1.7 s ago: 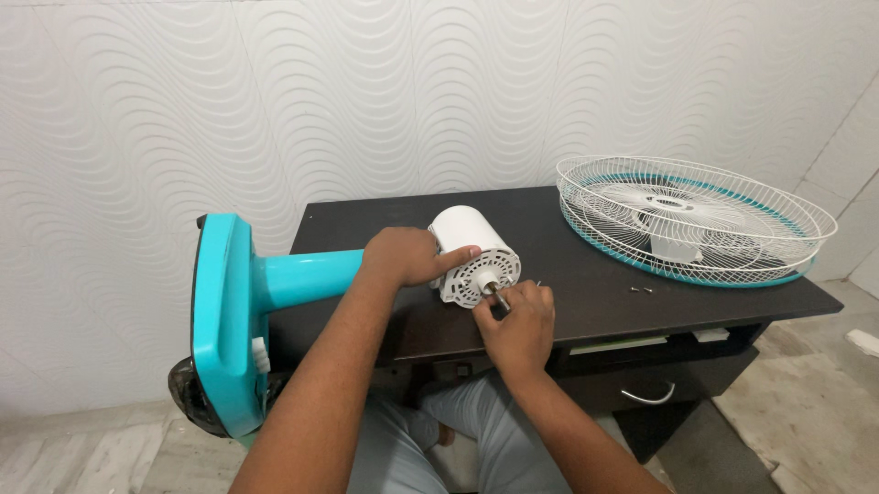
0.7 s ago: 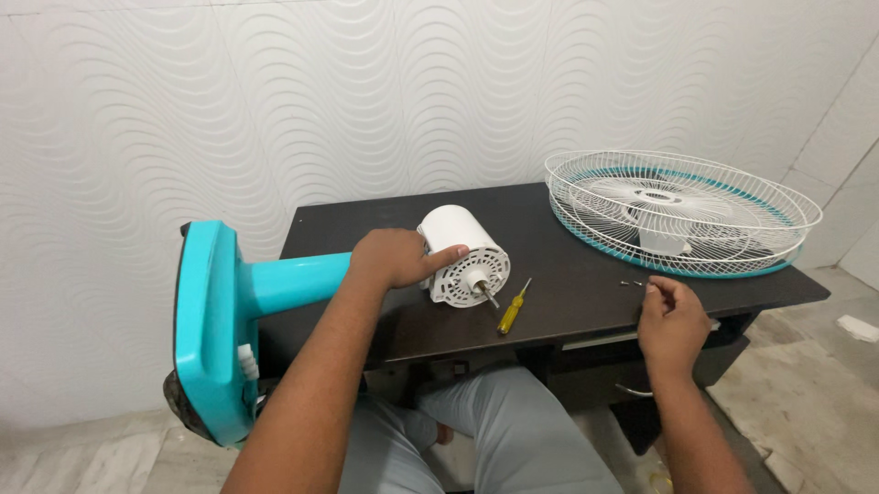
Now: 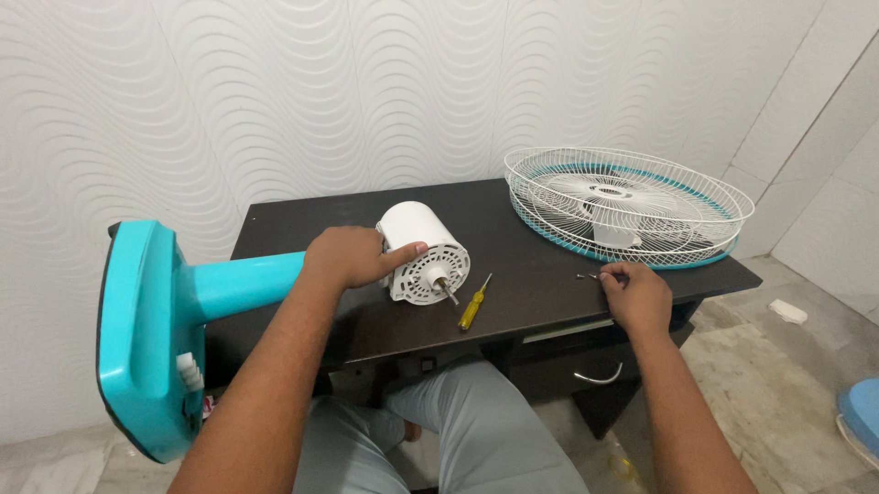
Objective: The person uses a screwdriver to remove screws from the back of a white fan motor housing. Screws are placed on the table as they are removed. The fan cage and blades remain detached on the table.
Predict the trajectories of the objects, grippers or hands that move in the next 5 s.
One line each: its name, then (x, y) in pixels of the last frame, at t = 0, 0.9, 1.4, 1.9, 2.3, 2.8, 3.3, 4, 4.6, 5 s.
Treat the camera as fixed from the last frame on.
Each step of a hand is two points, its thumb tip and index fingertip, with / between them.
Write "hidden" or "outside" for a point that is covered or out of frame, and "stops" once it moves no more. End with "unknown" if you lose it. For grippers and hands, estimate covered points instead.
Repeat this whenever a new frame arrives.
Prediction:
yellow-handled screwdriver: (474, 305) (474, 305) (474, 305) (474, 305) (480, 298) (484, 304) (462, 328) (431, 311) (436, 304) (438, 297)
right hand: (603, 276)/(607, 271) (599, 307)/(605, 293) (564, 307)/(573, 315) (446, 324)/(472, 290) (462, 326)/(478, 295) (469, 347)/(479, 301) (456, 360)/(455, 326) (438, 322)/(438, 290) (443, 310)/(443, 295) (456, 299)/(449, 296)

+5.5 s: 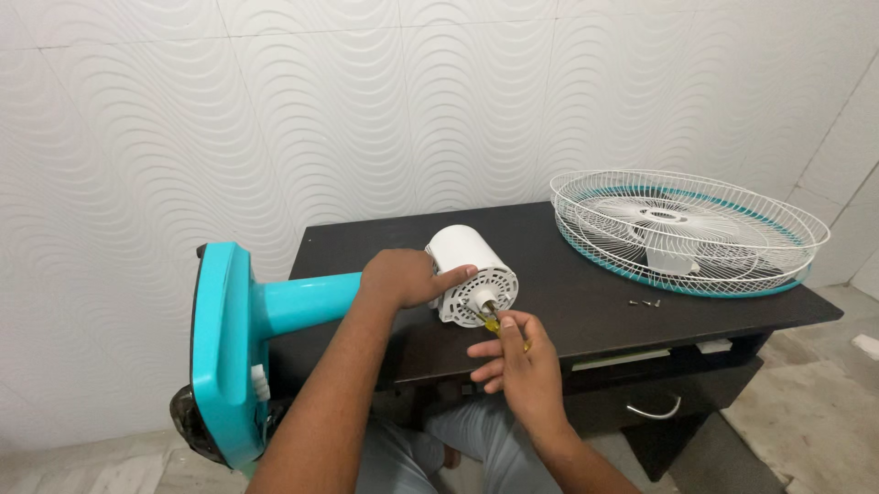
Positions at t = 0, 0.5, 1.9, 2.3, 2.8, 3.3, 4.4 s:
right hand: (510, 320)/(497, 318) (510, 334)/(497, 326) (512, 331)/(487, 335) (507, 334)/(486, 333) (493, 328)/(487, 343) (485, 334)/(490, 329) (476, 329)/(481, 320)

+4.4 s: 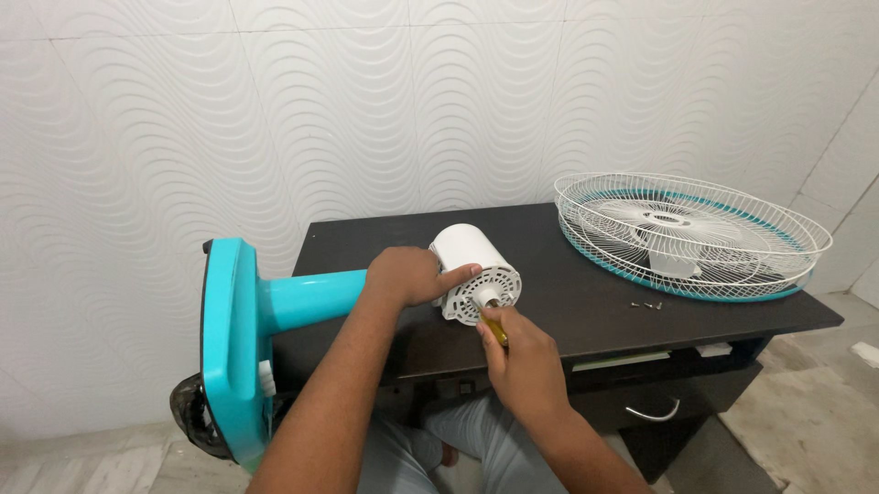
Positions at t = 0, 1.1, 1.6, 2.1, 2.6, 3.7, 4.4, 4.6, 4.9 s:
left hand: (478, 271)/(424, 292) (477, 269)/(425, 287) (478, 271)/(425, 290) (475, 267)/(424, 289) (475, 268)/(425, 290) (462, 263)/(429, 281) stops
right hand: (482, 326)/(486, 316) (492, 331)/(489, 321) (496, 321)/(499, 311) (496, 322)/(499, 312) (488, 327)/(494, 315) (489, 319)/(506, 320) (484, 326)/(493, 319) (488, 318)/(502, 316) (487, 331)/(493, 322)

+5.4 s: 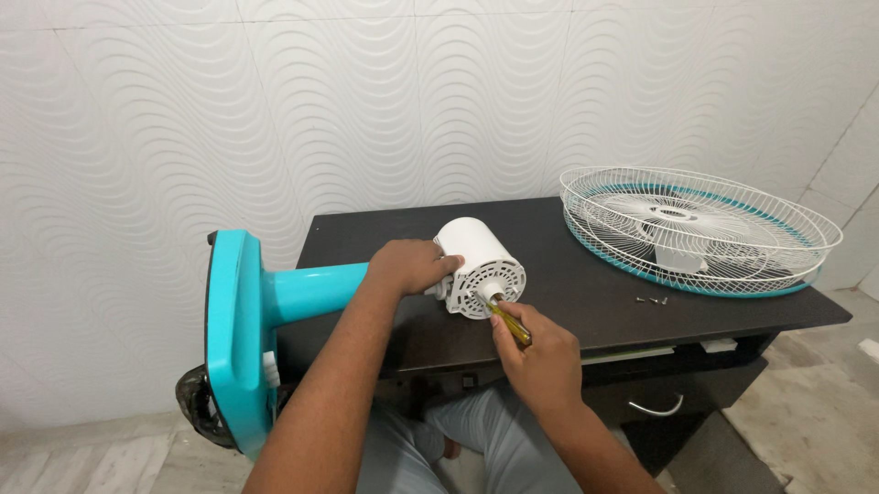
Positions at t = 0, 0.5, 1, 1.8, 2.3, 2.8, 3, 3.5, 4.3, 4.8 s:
right hand: (496, 318)/(502, 304) (496, 316)/(503, 303) (494, 318)/(506, 327) (490, 318)/(501, 311) (490, 316)/(501, 314) (494, 318)/(508, 318) (492, 315)/(505, 314) (494, 318)/(507, 318) (493, 322)/(502, 318) (493, 318)/(499, 306)

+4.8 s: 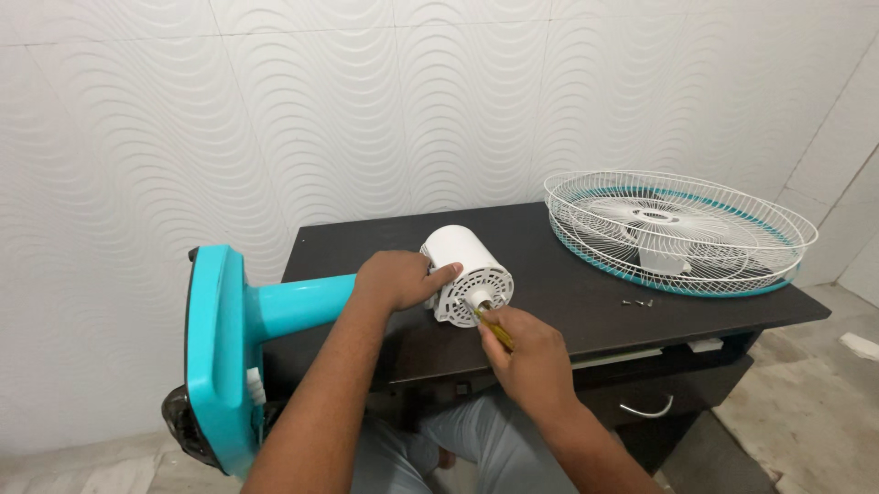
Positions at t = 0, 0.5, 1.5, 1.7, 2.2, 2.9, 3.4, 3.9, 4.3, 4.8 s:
yellow-handled screwdriver: (494, 328) (495, 331) (494, 337) (491, 334) (492, 339) (497, 334) (523, 313) (509, 314) hidden hidden
right hand: (481, 327)/(487, 315) (480, 330)/(492, 326) (482, 336)/(484, 325) (479, 335)/(486, 317) (480, 342)/(481, 315) (479, 328)/(490, 321) (518, 313)/(514, 299) (514, 311)/(515, 302) (461, 313)/(473, 302) (461, 312)/(469, 305)

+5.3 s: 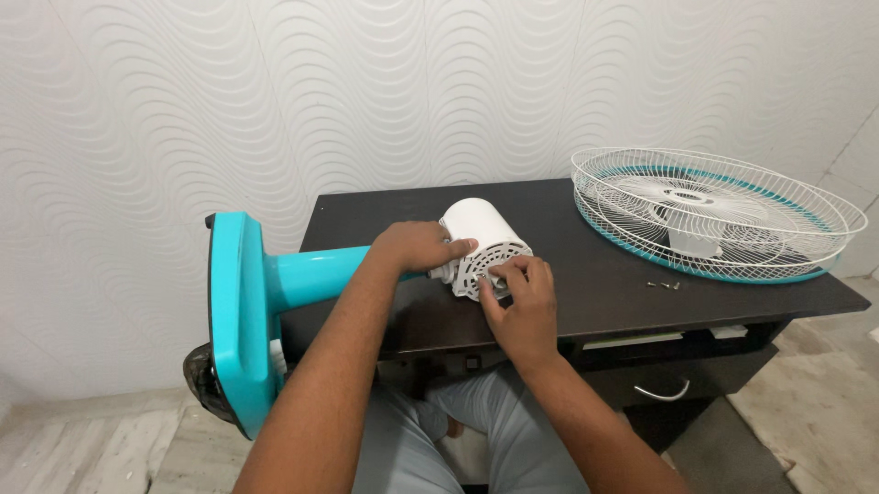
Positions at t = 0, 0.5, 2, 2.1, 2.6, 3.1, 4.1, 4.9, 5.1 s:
small metal screw: (485, 276) (484, 275) (482, 274) (482, 273) (481, 273) (483, 275) (692, 287) (680, 287) (682, 287)
right hand: (481, 282)/(492, 272) (481, 285)/(489, 273) (480, 281)/(490, 273) (480, 281)/(490, 275) (482, 281)/(490, 277) (486, 281)/(494, 275) (697, 288)/(705, 279) (680, 292)/(691, 282) (682, 295)/(696, 283)

